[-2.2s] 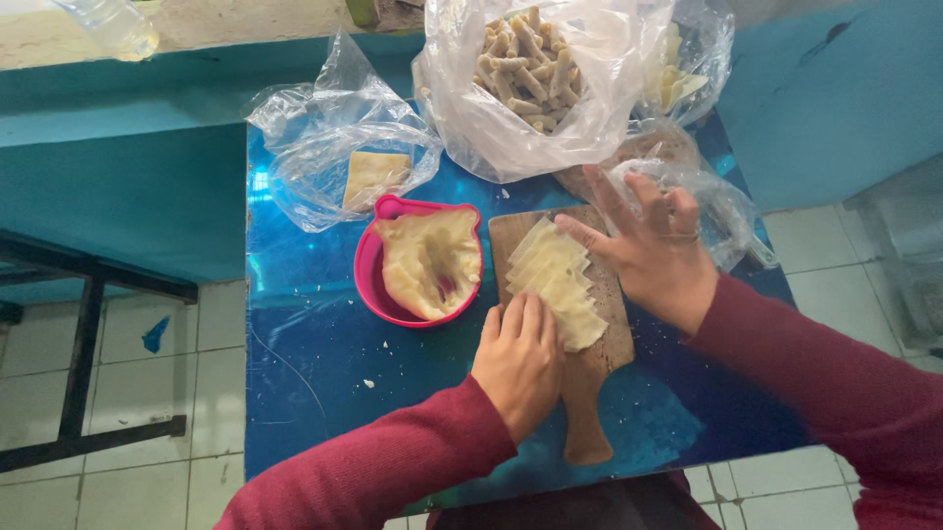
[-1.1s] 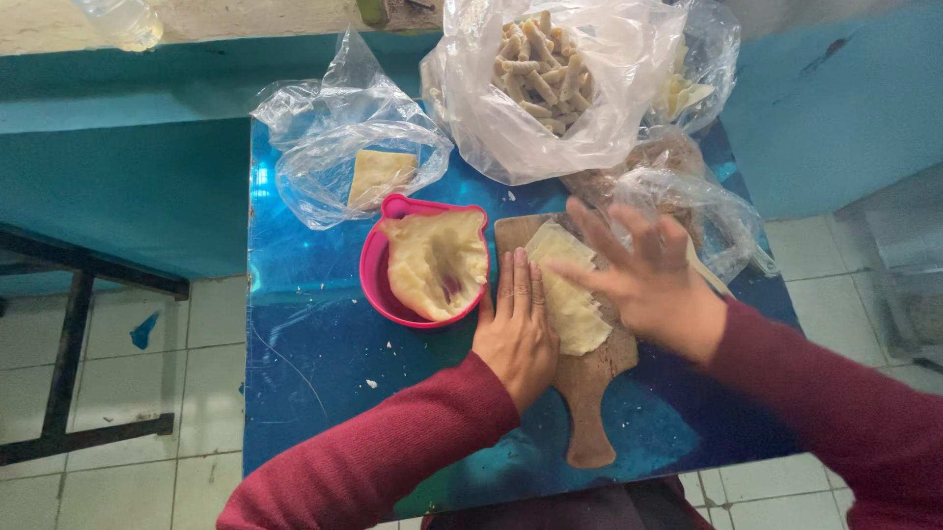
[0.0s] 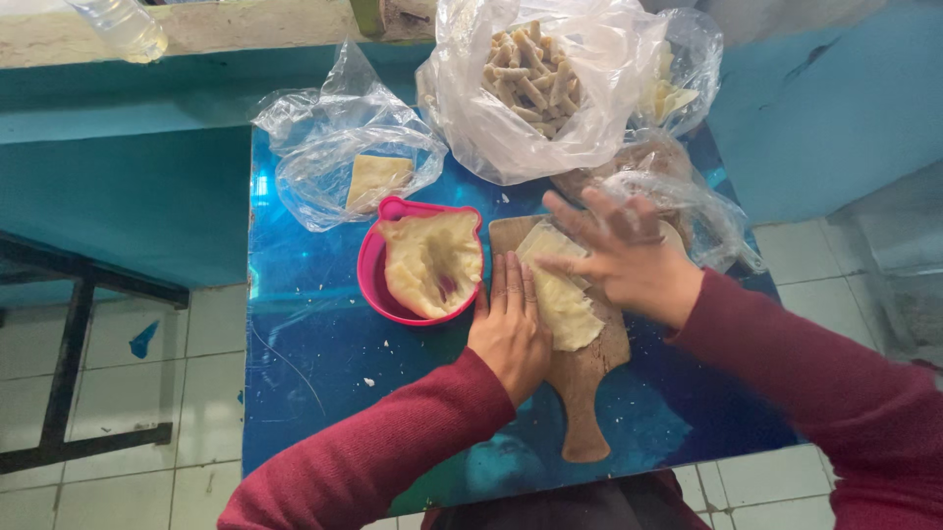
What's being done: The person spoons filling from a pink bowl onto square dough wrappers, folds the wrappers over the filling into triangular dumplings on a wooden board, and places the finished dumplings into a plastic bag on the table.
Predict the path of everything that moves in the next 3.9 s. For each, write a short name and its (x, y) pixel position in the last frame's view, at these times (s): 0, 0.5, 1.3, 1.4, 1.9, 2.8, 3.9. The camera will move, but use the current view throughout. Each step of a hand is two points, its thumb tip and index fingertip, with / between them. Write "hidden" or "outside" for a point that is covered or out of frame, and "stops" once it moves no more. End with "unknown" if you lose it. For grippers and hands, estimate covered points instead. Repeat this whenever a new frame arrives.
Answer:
small cream plastic spoon: (679, 246) (679, 246) hidden hidden hidden (675, 228) (586, 318)
left hand: (539, 325)/(519, 265) (540, 324)/(522, 267) (536, 321)/(518, 264) (537, 320)/(519, 263) (532, 317)/(516, 260) (521, 320)/(499, 312) (522, 326)/(510, 315)
right hand: (584, 245)/(529, 231) (613, 295)/(545, 293) (590, 240)/(540, 217) (602, 240)/(561, 220) (677, 264)/(656, 251) (684, 210)/(677, 214) (635, 346)/(612, 322)

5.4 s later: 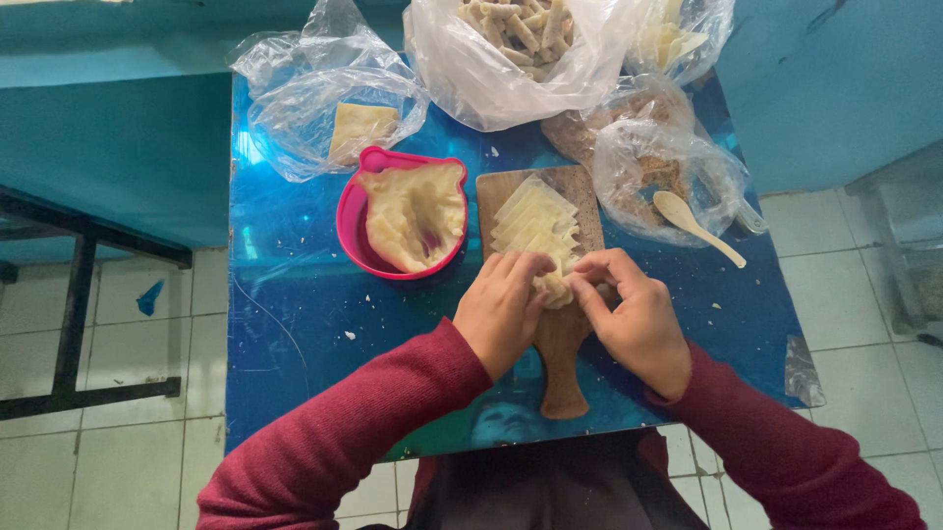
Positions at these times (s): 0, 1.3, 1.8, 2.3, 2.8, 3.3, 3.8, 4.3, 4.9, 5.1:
square dough wrapper: (554, 286) (554, 280) (546, 281) (549, 277) (548, 281) (547, 279) (544, 278) (541, 270) (535, 262) (535, 260)
left hand: (539, 296)/(548, 268) (541, 296)/(536, 288) (538, 284)/(529, 272) (535, 295)/(535, 284) (539, 289)/(531, 286) (537, 286)/(530, 285) (528, 297)/(529, 287) (516, 293)/(523, 278) (528, 283)/(523, 264) (530, 284)/(520, 258)
right hand: (576, 283)/(581, 268) (566, 292)/(561, 282) (554, 284)/(566, 276) (565, 288)/(559, 279) (564, 306)/(555, 280) (555, 289)/(553, 277) (560, 292)/(552, 279) (559, 276)/(547, 267) (561, 282)/(548, 265) (562, 287)/(544, 262)

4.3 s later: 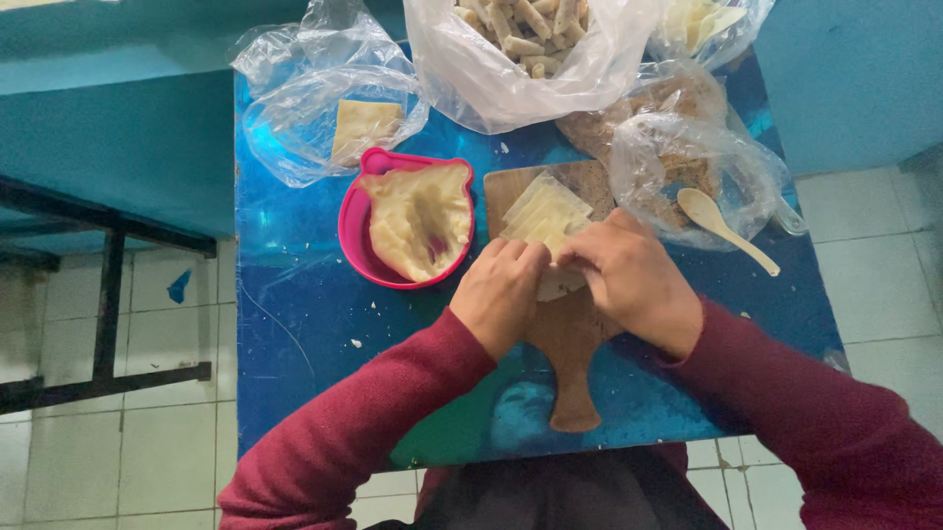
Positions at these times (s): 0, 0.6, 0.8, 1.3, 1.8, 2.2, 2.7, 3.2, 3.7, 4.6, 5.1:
small cream plastic spoon: (723, 228) (723, 228) (723, 228) (723, 228) (723, 228) (705, 212) (697, 188) (695, 184) (721, 186) (597, 258) (698, 227)
square dough wrapper: (556, 266) (552, 258) (554, 255) (562, 224) (575, 246) hidden hidden hidden hidden hidden hidden
left hand: (532, 284)/(540, 269) (545, 274)/(540, 255) (547, 275)/(537, 248) (553, 266)/(543, 239) (582, 258)/(581, 229) (511, 23)/outside (508, 260)/(481, 255) (521, 264)/(507, 253) (526, 266)/(514, 242) (532, 263)/(521, 232) (537, 258)/(541, 229)
right hand: (578, 267)/(565, 258) (580, 274)/(566, 256) (581, 279)/(562, 254) (586, 218)/(581, 209) (621, 235)/(590, 241) (694, 213)/(730, 193) (705, 185)/(713, 173) (710, 180)/(706, 175) (757, 187)/(751, 179) (665, 284)/(632, 267) (615, 261)/(620, 245)

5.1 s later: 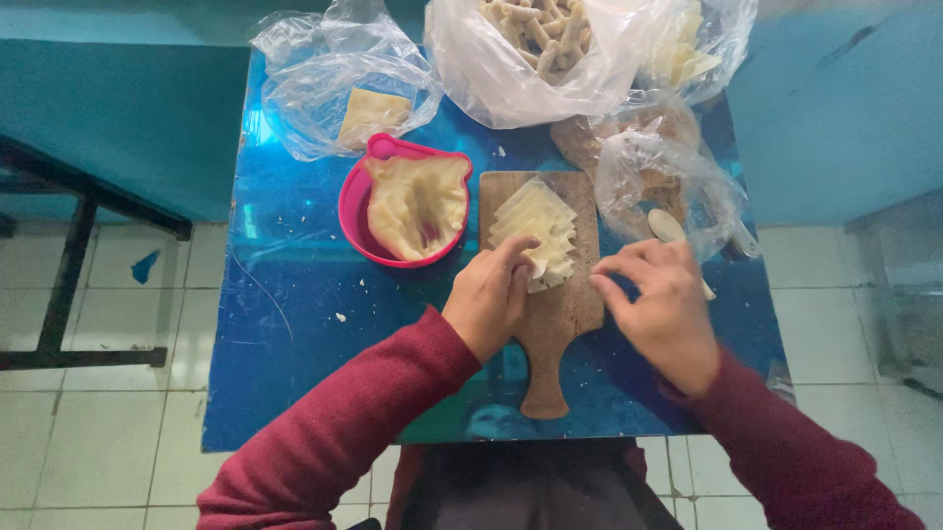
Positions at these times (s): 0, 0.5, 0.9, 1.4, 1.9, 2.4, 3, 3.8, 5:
left hand: (526, 271)/(533, 243) (536, 282)/(544, 253) (534, 285)/(539, 275) (529, 267)/(528, 258) (516, 261)/(524, 252) (520, 269)/(528, 259) (522, 274)/(526, 258) (526, 283)/(533, 252) (524, 271)/(520, 264)
right hand: (598, 280)/(604, 266) (571, 281)/(574, 268) (567, 286)/(561, 265) (555, 266)/(556, 260) (549, 265)/(550, 252) (550, 266)/(543, 257) (546, 279)/(542, 257) (550, 266)/(550, 258) (541, 267)/(539, 257)

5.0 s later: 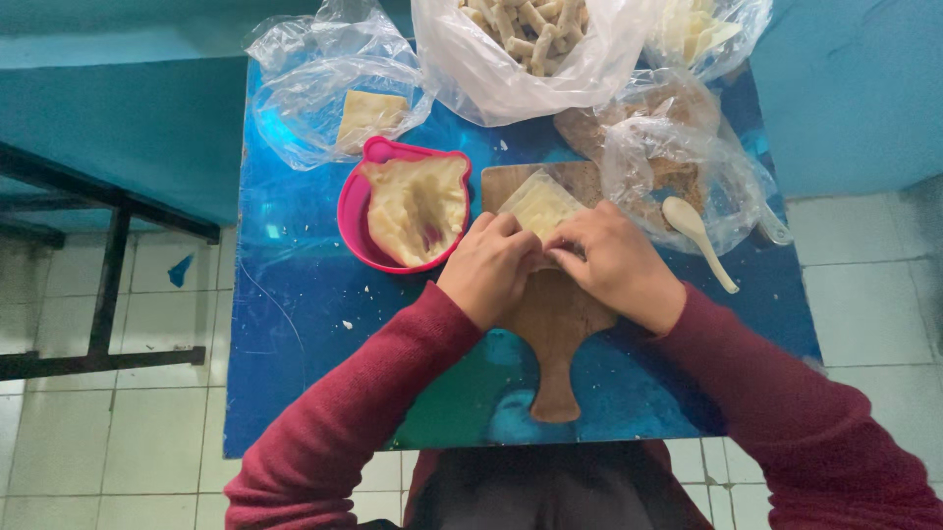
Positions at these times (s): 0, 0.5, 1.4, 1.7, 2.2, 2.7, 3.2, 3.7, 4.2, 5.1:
small cream plastic spoon: (697, 238) (697, 238) (697, 238) (697, 238) (697, 238) (697, 238) (697, 238) (705, 208) (688, 158) (625, 231)
square dough wrapper: (544, 253) (552, 250) (556, 244) (555, 239) (551, 227) (556, 190) (601, 178) hidden hidden hidden
left hand: (537, 261)/(533, 254) (532, 258)/(536, 255) (533, 255)/(537, 243) (534, 255)/(540, 242) (530, 248)/(536, 227) (528, 235)/(535, 206) (601, 190)/(595, 167) (526, 129)/(545, 86) (498, 251)/(499, 243) (530, 245)/(525, 214)
right hand: (555, 256)/(553, 246) (565, 256)/(561, 251) (567, 243)/(566, 236) (568, 247)/(562, 237) (572, 240)/(555, 227) (578, 192)/(576, 181) (665, 230)/(673, 214) (708, 221)/(714, 208) (690, 149)/(693, 149) (671, 232)/(662, 232)

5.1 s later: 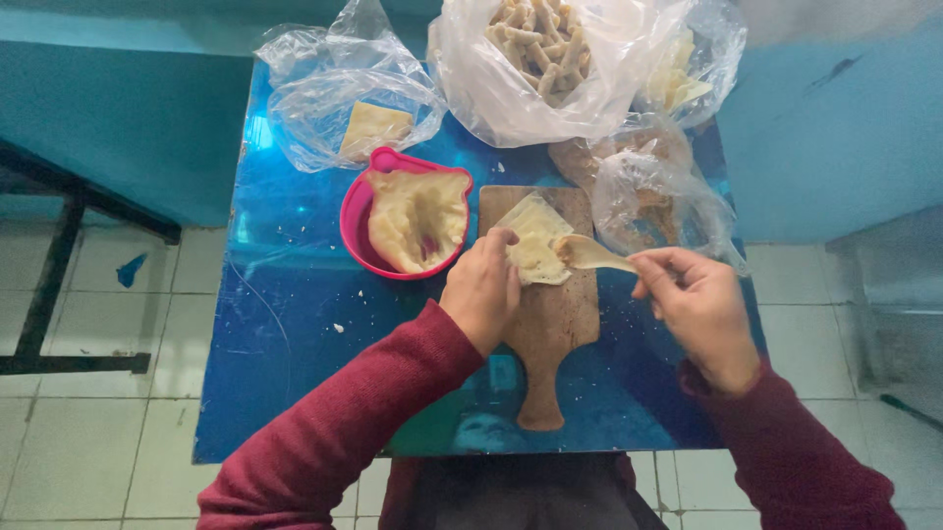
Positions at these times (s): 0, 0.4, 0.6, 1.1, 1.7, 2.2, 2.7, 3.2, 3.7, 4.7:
small cream plastic spoon: (606, 259) (568, 263) (566, 269) (675, 238) (664, 249) stops
left hand: (513, 267)/(511, 237) (515, 268)/(515, 232) (515, 266)/(515, 229) (522, 267)/(530, 227) (532, 272)/(539, 234) (526, 285)/(534, 271) (524, 273)/(526, 261) (511, 269)/(519, 258) (514, 259)/(520, 249) (517, 263)/(522, 251)
right hand: (642, 264)/(633, 263) (607, 294)/(592, 268) (610, 300)/(591, 271) (686, 267)/(697, 257) (566, 279)/(575, 272) (566, 276)/(560, 254) (548, 265)/(551, 255) (551, 261)/(542, 252) (545, 255)/(546, 250) (545, 255)/(542, 246)

